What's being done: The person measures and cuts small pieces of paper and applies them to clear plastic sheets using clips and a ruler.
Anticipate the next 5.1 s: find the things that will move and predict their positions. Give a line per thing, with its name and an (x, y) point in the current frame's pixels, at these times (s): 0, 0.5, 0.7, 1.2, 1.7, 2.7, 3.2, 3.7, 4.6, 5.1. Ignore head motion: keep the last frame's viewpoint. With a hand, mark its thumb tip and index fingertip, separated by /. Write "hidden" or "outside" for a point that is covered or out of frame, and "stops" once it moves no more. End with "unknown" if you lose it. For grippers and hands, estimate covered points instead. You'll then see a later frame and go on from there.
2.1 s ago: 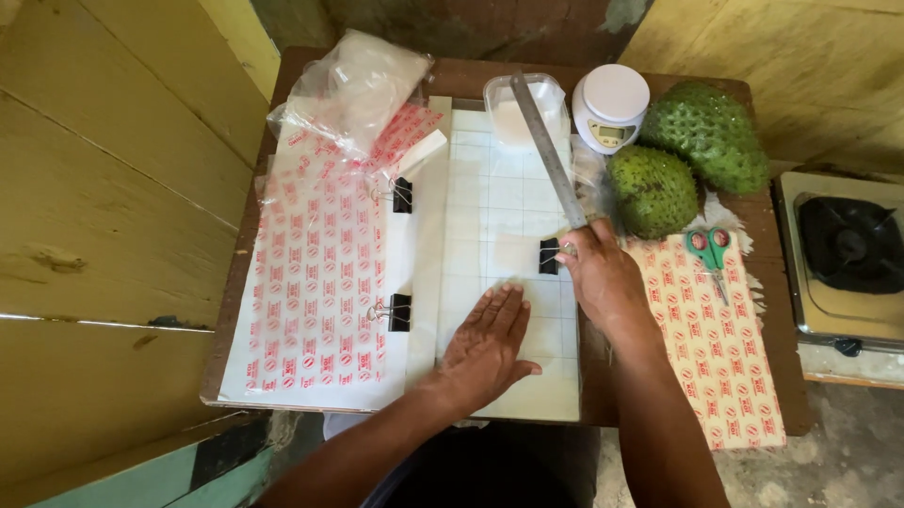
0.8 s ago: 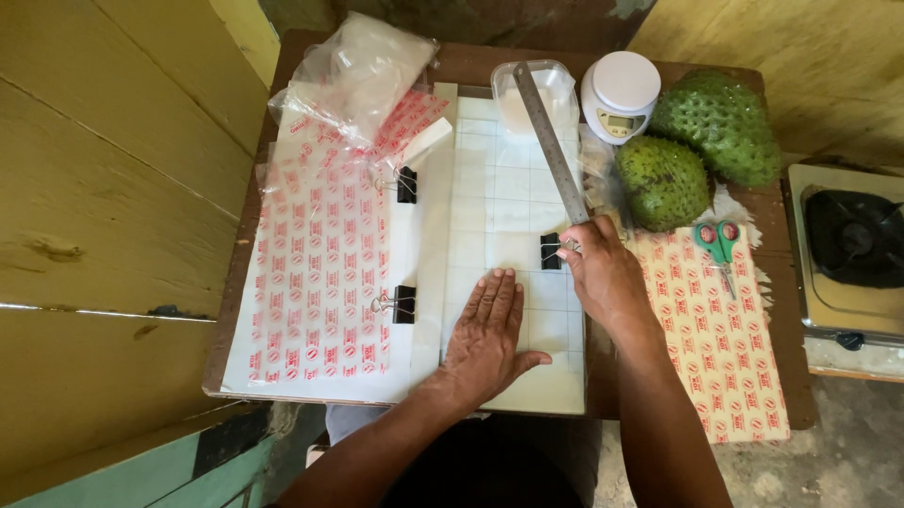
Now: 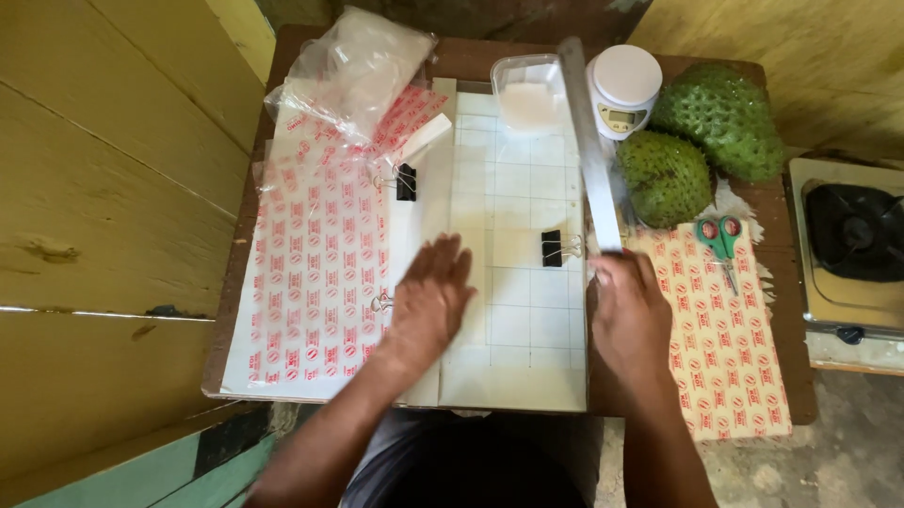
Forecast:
metal ruler: (592, 158) (614, 235) (612, 234) (593, 231) (567, 164) (567, 164) (567, 164) (567, 164) (567, 164) (554, 189)
left hand: (475, 290)/(469, 254) (456, 235)/(477, 231) (462, 248)/(483, 237) (544, 381)/(531, 311) (555, 384)/(536, 303) (553, 381)/(538, 303) (552, 381)/(538, 305) stops
right hand: (608, 277)/(598, 256) (617, 335)/(619, 304) (614, 329)/(620, 296) (611, 311)/(628, 290) (544, 274)/(556, 205) (548, 269)/(557, 209) (549, 268)/(555, 211) (548, 268)/(555, 209) (595, 325)/(619, 312) (602, 325)/(617, 307)

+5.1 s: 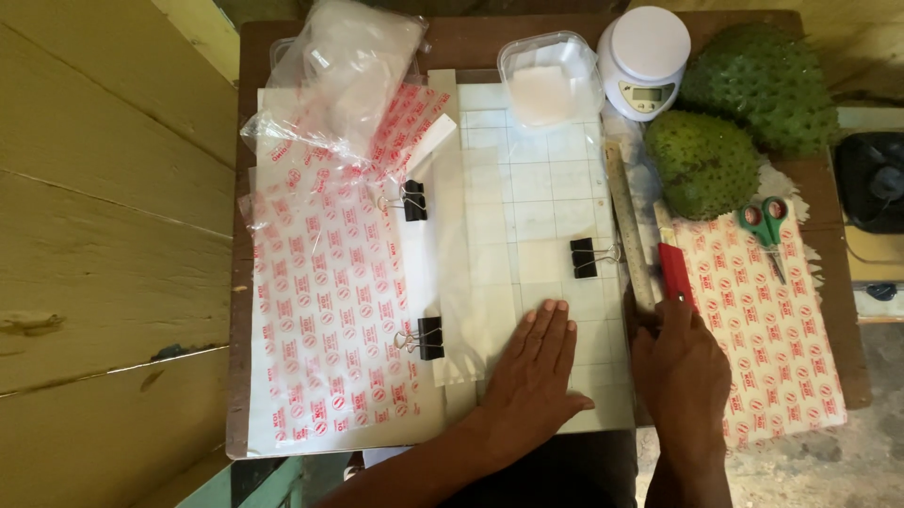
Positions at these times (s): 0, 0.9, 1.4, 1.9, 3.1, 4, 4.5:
metal ruler: (631, 246) (678, 247) (576, 299) (578, 319) (611, 310) (624, 303) (628, 306)
left hand: (594, 404)/(575, 321) (589, 392)/(577, 319) (566, 318)/(558, 298) (540, 306)/(546, 292) (542, 272)/(551, 268) (536, 278)/(549, 255) (531, 281)/(549, 254)
right hand: (650, 336)/(664, 315) (659, 349)/(693, 303) (577, 390)/(597, 335) (577, 397)/(580, 352) (545, 386)/(578, 336) (555, 348)/(574, 310) (552, 352)/(571, 309)

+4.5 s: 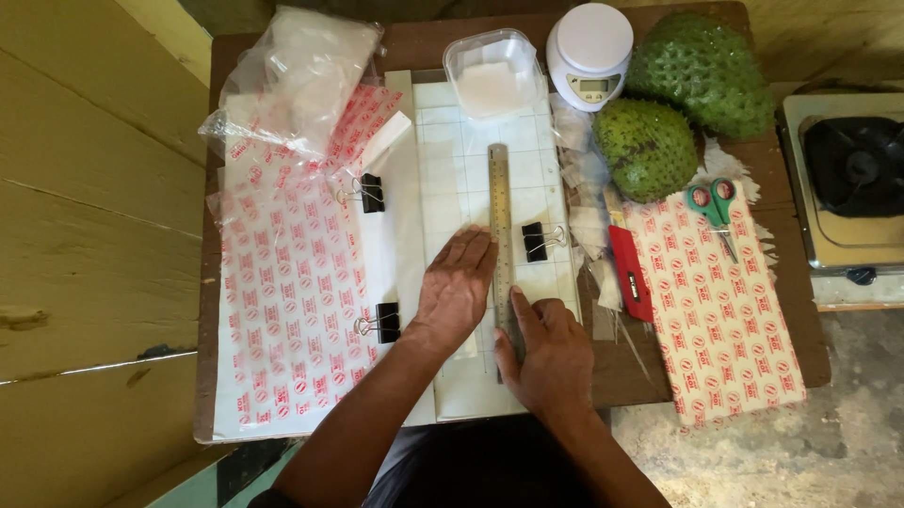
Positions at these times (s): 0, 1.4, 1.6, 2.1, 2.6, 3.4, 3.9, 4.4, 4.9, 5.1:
left hand: (481, 267)/(496, 239) (481, 263)/(496, 240) (482, 262)/(496, 240) (482, 262)/(495, 239) (480, 263)/(496, 240) (483, 259)/(496, 239) (483, 260)/(496, 239) (484, 259)/(497, 240) (501, 272)/(489, 264) (505, 278)/(492, 261)

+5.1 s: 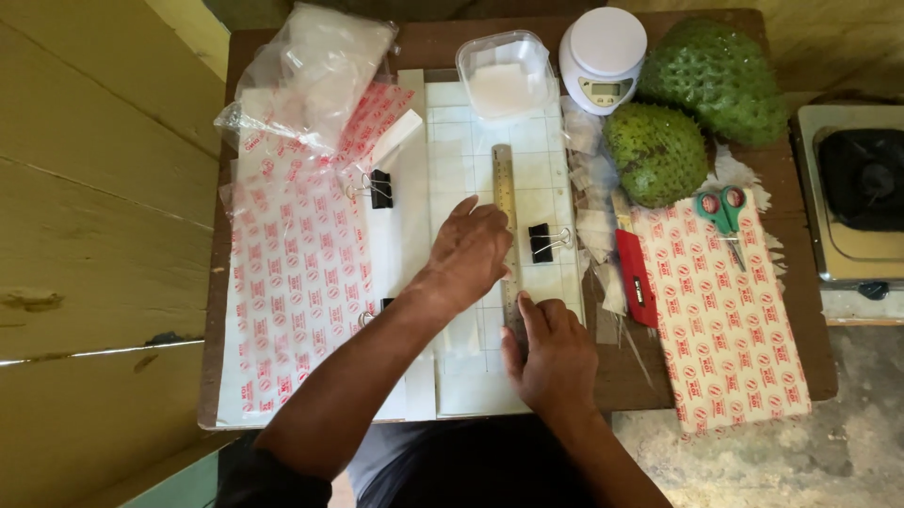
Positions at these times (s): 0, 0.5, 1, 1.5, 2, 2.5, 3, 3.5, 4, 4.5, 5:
red utility knife: (636, 270) (636, 270) (636, 270) (636, 270) (626, 247) (625, 250) (540, 267) (525, 273) (521, 287) (524, 313) (525, 278)
left hand: (509, 277)/(496, 259) (474, 231)/(518, 198) (476, 235)/(512, 232) (485, 245)/(508, 252) (507, 279)/(499, 264) (508, 280)/(500, 266) (511, 284)/(499, 264) (512, 285)/(499, 259) (512, 281)/(501, 255) (511, 285)/(496, 269) (510, 287)/(495, 269)
right hand: (506, 332)/(522, 296) (507, 332)/(523, 299) (507, 333)/(523, 298) (506, 334)/(522, 299) (603, 289)/(625, 257) (621, 276)/(643, 244) (550, 310)/(549, 260) (535, 314)/(535, 267) (532, 336)/(534, 283) (534, 367)/(540, 310) (533, 346)/(548, 266)

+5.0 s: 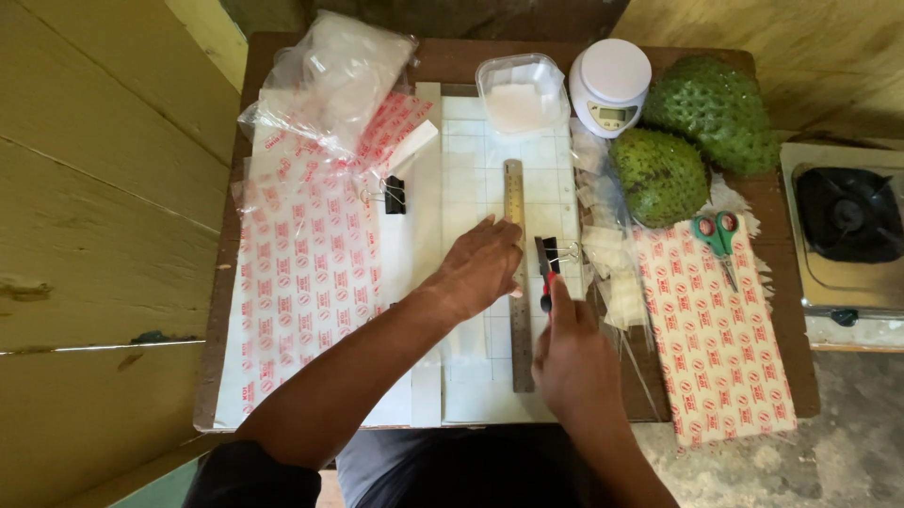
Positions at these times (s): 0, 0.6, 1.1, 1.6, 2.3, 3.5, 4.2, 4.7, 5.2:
metal ruler: (518, 274) (518, 272) (518, 274) (517, 274) (519, 274) (518, 278) (576, 280) (558, 355) (558, 355)
black binder clip: (551, 254) (551, 254) (551, 254) (551, 254) (567, 262) (657, 281) stops
red utility knife: (547, 285) (536, 281) (545, 338) (624, 282) (629, 293) stops
left hand: (517, 297)/(503, 278) (518, 294)/(508, 265) (516, 296)/(504, 274) (516, 292)/(509, 264) (516, 295)/(509, 264) (515, 287)/(513, 260) (498, 293)/(503, 271) (544, 348)/(514, 288) (543, 346)/(513, 286)
right hand: (539, 355)/(556, 278) (537, 327)/(540, 283) (549, 390)/(553, 335) (620, 311)/(644, 276) (587, 255)/(588, 260) (677, 263)/(716, 244) (559, 311)/(560, 279) (523, 272)/(511, 229) (517, 276)/(508, 249)

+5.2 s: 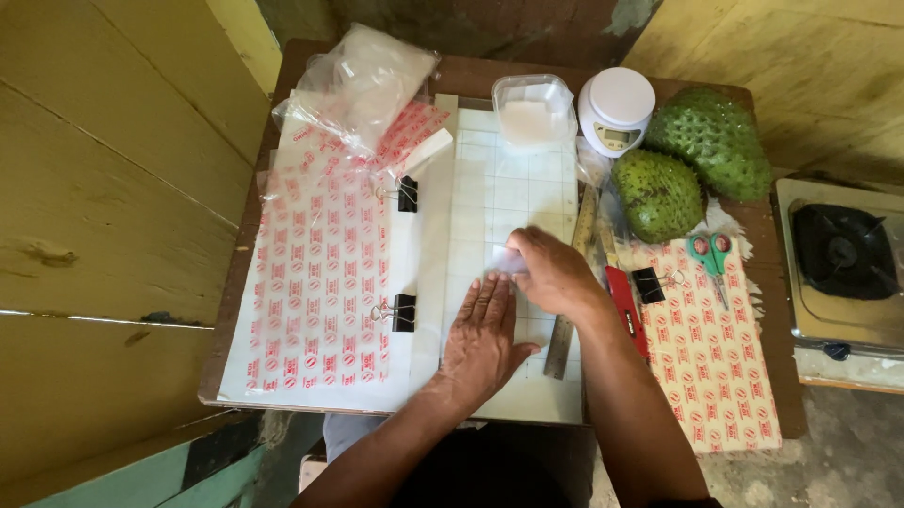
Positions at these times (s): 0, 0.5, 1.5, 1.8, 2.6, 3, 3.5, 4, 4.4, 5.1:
small translucent plastic squares: (508, 258) (525, 258) (515, 249) (560, 137) (524, 126) stops
stack of clear plastic sheets: (446, 254) (446, 254) (446, 254) (446, 254) (446, 254) (446, 254) (443, 261) (460, 264) (468, 283) (474, 293)
black binder clip: (404, 313) (404, 313) (404, 313) (404, 313) (404, 313) (404, 318) (403, 317) (433, 322) (453, 331) (451, 353)
black binder clip: (407, 195) (407, 195) (407, 195) (407, 195) (407, 195) (407, 195) (407, 195) (408, 216) (407, 231) (407, 231)
left hand: (538, 348)/(513, 289) (511, 280)/(490, 246) (494, 265)/(491, 254) (478, 285)/(473, 259) (413, 334)/(396, 285) (410, 324)/(409, 303) (397, 313)/(383, 331) (420, 305)/(418, 324) (448, 317)/(444, 318) (400, 225)/(384, 249)
right hand: (518, 280)/(511, 254) (533, 280)/(536, 234) (531, 251)/(533, 224) (561, 142)/(562, 132) (516, 231)/(512, 201) (488, 317)/(486, 287) (468, 369)/(478, 319) (476, 362)/(483, 325) (517, 343)/(504, 334) (520, 353)/(506, 341)

